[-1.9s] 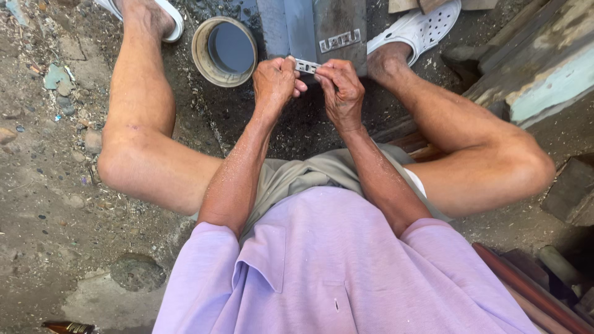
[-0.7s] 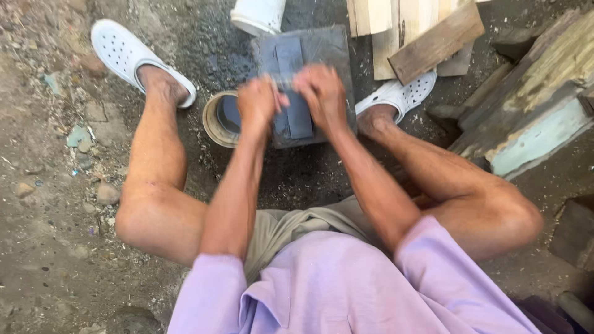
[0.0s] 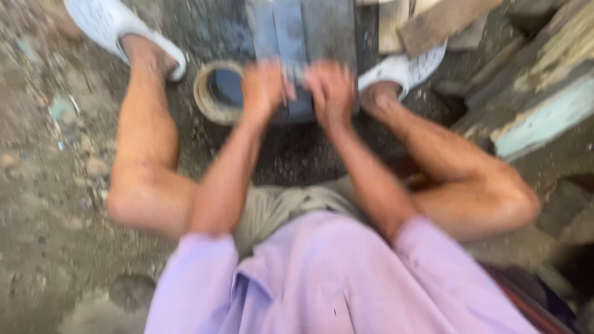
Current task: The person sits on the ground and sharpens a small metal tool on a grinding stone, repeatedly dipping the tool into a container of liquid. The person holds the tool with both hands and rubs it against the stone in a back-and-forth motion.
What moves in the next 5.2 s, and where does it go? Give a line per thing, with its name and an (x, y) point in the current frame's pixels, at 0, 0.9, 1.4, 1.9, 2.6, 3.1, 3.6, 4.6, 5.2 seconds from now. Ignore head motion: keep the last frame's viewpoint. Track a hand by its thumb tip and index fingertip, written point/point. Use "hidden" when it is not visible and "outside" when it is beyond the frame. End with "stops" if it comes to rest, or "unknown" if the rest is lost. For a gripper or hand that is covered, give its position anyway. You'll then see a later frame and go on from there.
small slotted metal blade: (294, 72) (305, 77) (305, 101) (310, 72) (313, 98) (288, 182) hidden hidden (549, 215)
beige plastic water container: (223, 92) (223, 92) (223, 92) (223, 92) (223, 92) (223, 92) (223, 92) (199, 97) (420, 60)
left hand: (277, 61)/(286, 83) (282, 67)/(253, 58) (296, 73)/(248, 48) (303, 58)/(256, 33) (311, 93)/(264, 68) (276, 211)/(262, 151) (152, 81)/(124, 73) (151, 75)/(156, 66) outside
right hand: (310, 77)/(309, 76) (321, 87)/(320, 86) (318, 105)/(320, 108) (320, 87)/(328, 93) (323, 120)/(332, 123) (309, 159)/(296, 166) outside (458, 274)/(446, 275) (549, 225)/(539, 226)

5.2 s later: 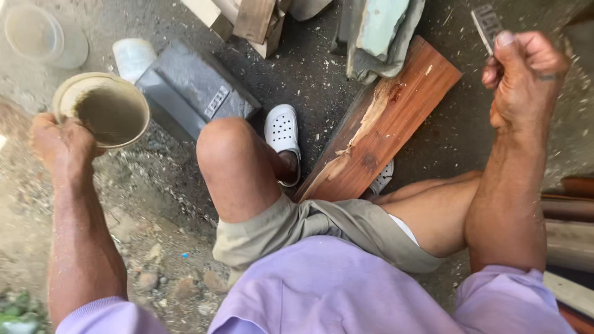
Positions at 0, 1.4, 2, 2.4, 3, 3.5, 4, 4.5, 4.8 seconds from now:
small slotted metal blade: (488, 28) (514, 40) (386, 39) (373, 46) (376, 49) (376, 30) (376, 11) outside (381, 18)
beige plastic water container: (102, 111) outside outside stops
flat brown wooden block: (136, 51) (136, 51) (136, 51) outside hidden hidden hidden hidden hidden
left hand: (73, 123)/(70, 114) outside (371, 19)/(376, 14) outside unknown
right hand: (503, 37)/(497, 49) (542, 70)/(528, 88) (391, 40)/(388, 53) (380, 64)/(385, 80) (390, 54)/(392, 63) (405, 21)/(407, 29) (387, 21)/(399, 31) outside/(417, 2) (394, 29)/(402, 33)

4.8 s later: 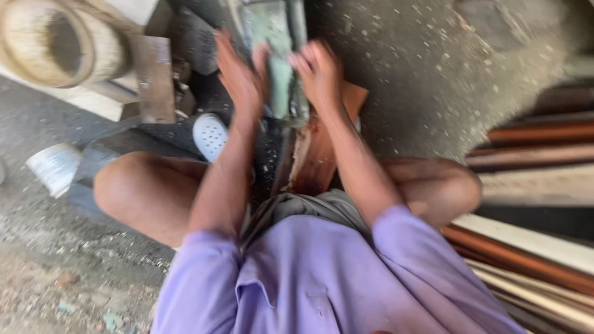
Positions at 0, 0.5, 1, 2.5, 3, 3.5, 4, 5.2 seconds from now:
small slotted metal blade: (279, 54) (265, 61) (269, 55) (282, 111) (291, 114) (301, 116) (301, 114) (287, 93)
left hand: (265, 51)/(226, 34) (250, 59)/(242, 66) (255, 57)/(218, 36) (270, 88)/(233, 69) (281, 90)/(238, 70) (286, 109)/(249, 85) (283, 113)/(291, 120) (269, 77)/(267, 87)
right hand: (294, 61)/(302, 62) (282, 65)/(304, 54) (282, 67)/(295, 68) (293, 108)/(303, 113) (299, 108)/(309, 114) (314, 116)/(314, 112) (315, 122)/(313, 124) (300, 85)/(298, 85)

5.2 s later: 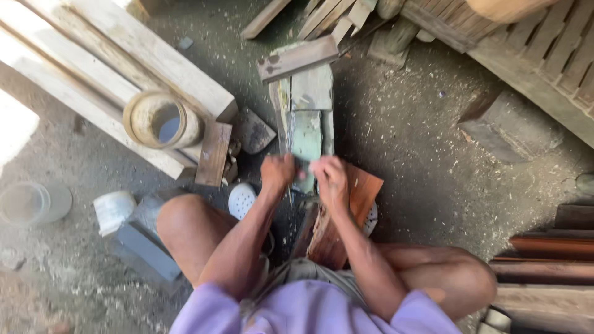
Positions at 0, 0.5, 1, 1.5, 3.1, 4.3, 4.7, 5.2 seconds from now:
small slotted metal blade: (303, 166) (303, 180) (307, 176) (305, 155) (305, 147) (309, 139) (310, 132) (313, 113)
left hand: (292, 152)/(289, 160) (296, 170)/(290, 169) (297, 167)/(295, 172) (295, 147)/(293, 153) (296, 134)/(294, 148) (304, 134)/(299, 140) (306, 119)/(272, 110) (308, 119)/(277, 101)
right hand: (314, 161)/(312, 161) (315, 175)/(314, 175) (318, 175)/(316, 175) (320, 158)/(318, 155) (316, 146)/(314, 145) (319, 147)/(318, 145) (316, 137)/(321, 135) (319, 136)/(326, 144)

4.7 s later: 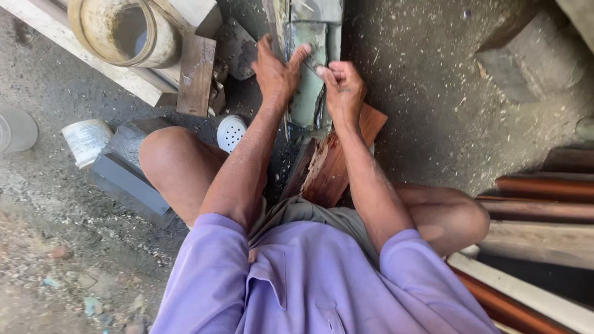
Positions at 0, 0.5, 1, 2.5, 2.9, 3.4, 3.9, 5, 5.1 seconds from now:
small slotted metal blade: (314, 63) (317, 39) (315, 49) (327, 127) (317, 120) (316, 74) (321, 54) (314, 120) (314, 96)
left hand: (310, 45)/(268, 32) (311, 47)/(274, 21) (316, 50)/(265, 28) (318, 126)/(319, 113) (304, 116)/(310, 122) (306, 77)/(300, 79) (298, 73)/(295, 77) (299, 100)/(302, 109) (311, 95)/(306, 96)
right hand: (320, 69)/(326, 67) (324, 68)/(330, 79) (316, 74)/(326, 85) (343, 130)/(336, 132) (334, 130)/(331, 127) (335, 84)/(331, 84) (337, 69)/(334, 68) (330, 115)/(329, 114) (331, 98)/(327, 99)

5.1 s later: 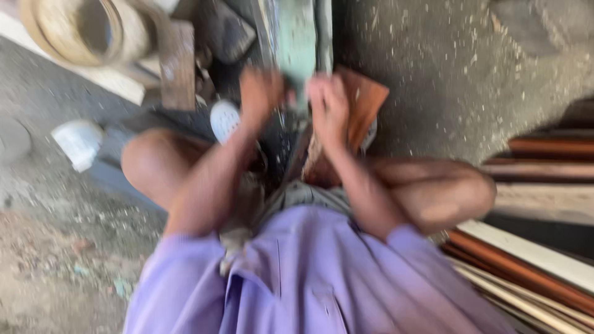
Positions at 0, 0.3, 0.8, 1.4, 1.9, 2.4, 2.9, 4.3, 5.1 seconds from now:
small slotted metal blade: (296, 88) (298, 31) (304, 84) (299, 45) (303, 47) (302, 43) (300, 55) (301, 54) (293, 101)
left hand: (294, 87)/(289, 88) (279, 17)/(268, 35) (301, 52)/(257, 28) (299, 37)/(247, 14) (296, 49)/(250, 28) (296, 32)/(245, 10) (297, 41)/(245, 23) (293, 66)/(283, 66) (280, 85)/(278, 92)
right hand: (312, 90)/(309, 91) (315, 49)/(315, 46) (311, 92)/(318, 99) (308, 67)/(318, 76) (309, 72)/(317, 81) (307, 62)/(315, 74) (306, 72)/(318, 81) (314, 72)/(310, 77) (308, 100)/(306, 98)

